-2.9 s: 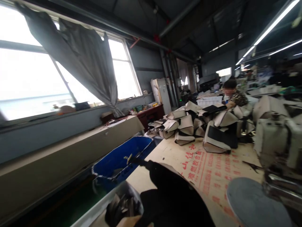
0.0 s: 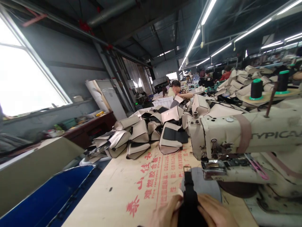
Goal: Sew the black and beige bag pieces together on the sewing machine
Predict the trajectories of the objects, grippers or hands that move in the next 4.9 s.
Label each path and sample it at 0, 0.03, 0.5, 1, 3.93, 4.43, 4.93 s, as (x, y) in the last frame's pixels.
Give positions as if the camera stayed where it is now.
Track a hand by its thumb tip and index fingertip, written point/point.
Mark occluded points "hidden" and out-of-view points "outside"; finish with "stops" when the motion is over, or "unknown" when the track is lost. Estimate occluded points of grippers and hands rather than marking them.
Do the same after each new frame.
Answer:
black and beige bag: (190, 218) (191, 216) (196, 197) (205, 200) hidden hidden (206, 203)
black strap with metal buckle: (189, 183) (191, 181) (199, 175) (195, 180) hidden hidden (202, 177)
left hand: (178, 206)/(186, 199) (179, 204)/(186, 196) (183, 183)/(193, 168) (196, 186)/(189, 179) unknown
right hand: (200, 205)/(189, 198) (200, 202)/(190, 195) (197, 183)/(191, 180) (203, 182)/(196, 177) (212, 217)/(208, 202) (213, 212)/(210, 206) (208, 183)/(205, 173)

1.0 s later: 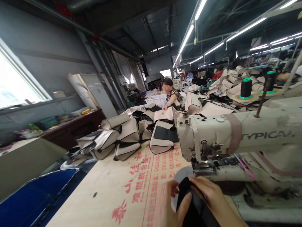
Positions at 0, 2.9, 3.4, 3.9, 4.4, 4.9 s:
black and beige bag: (194, 211) hidden hidden (196, 214) (201, 203) (199, 203)
black strap with metal buckle: (185, 188) hidden hidden (192, 184) (197, 183) (197, 182)
right hand: (193, 189)/(185, 184) (202, 224)/(198, 208) (204, 220)/(200, 213) (199, 191)/(195, 179) (203, 189)/(198, 188) (203, 189)/(202, 196)

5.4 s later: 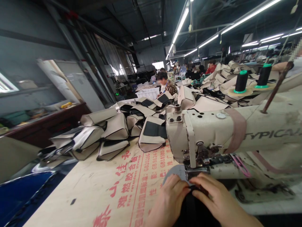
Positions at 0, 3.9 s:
black and beige bag: (194, 213) (144, 198)
black strap with metal buckle: (193, 189) (165, 175)
left hand: (186, 189)/(192, 191) (181, 170)/(183, 167)
right hand: (195, 192)/(192, 186) (188, 176)/(183, 176)

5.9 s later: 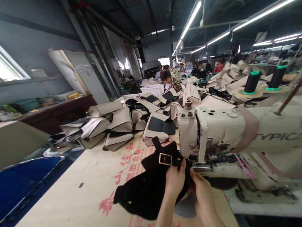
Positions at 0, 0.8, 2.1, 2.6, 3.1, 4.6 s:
black strap with metal buckle: (171, 161) (177, 178) hidden hidden hidden hidden
small red-handled tool: hidden hidden (205, 189) (209, 180) (207, 170) (207, 168)
left hand: (184, 160)/(186, 165) (181, 180)/(184, 178) (192, 183)/(194, 182) (193, 181)/(196, 183) (187, 165)/(193, 166) (186, 164)/(190, 162)
right hand: (191, 169)/(187, 175) (196, 188)/(198, 193) (206, 190)/(204, 200) (203, 181)/(200, 180) (201, 167)/(203, 167) (200, 165)/(205, 167)

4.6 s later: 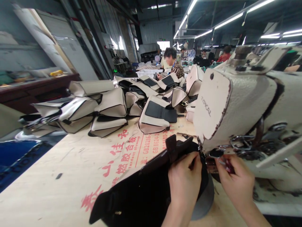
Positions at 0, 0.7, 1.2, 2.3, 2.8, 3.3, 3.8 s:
black and beige bag: (144, 192) (147, 188) (148, 185) (146, 184) (146, 184) (142, 179) (107, 174)
small red-handled tool: (226, 165) (224, 164) (224, 164) (223, 165) (212, 178) (201, 182) (194, 195)
left hand: (197, 158)/(201, 156) (197, 157)/(201, 156) (196, 157)/(201, 158) (196, 156)/(201, 158) (196, 155)/(202, 158) (189, 159)/(194, 165) (185, 165)/(193, 167)
right hand: (217, 160)/(221, 163) (215, 160)/(218, 161) (218, 161)/(217, 159) (217, 161)/(217, 158) (201, 171)/(203, 181) (189, 176)/(191, 194) (192, 181)/(189, 194)

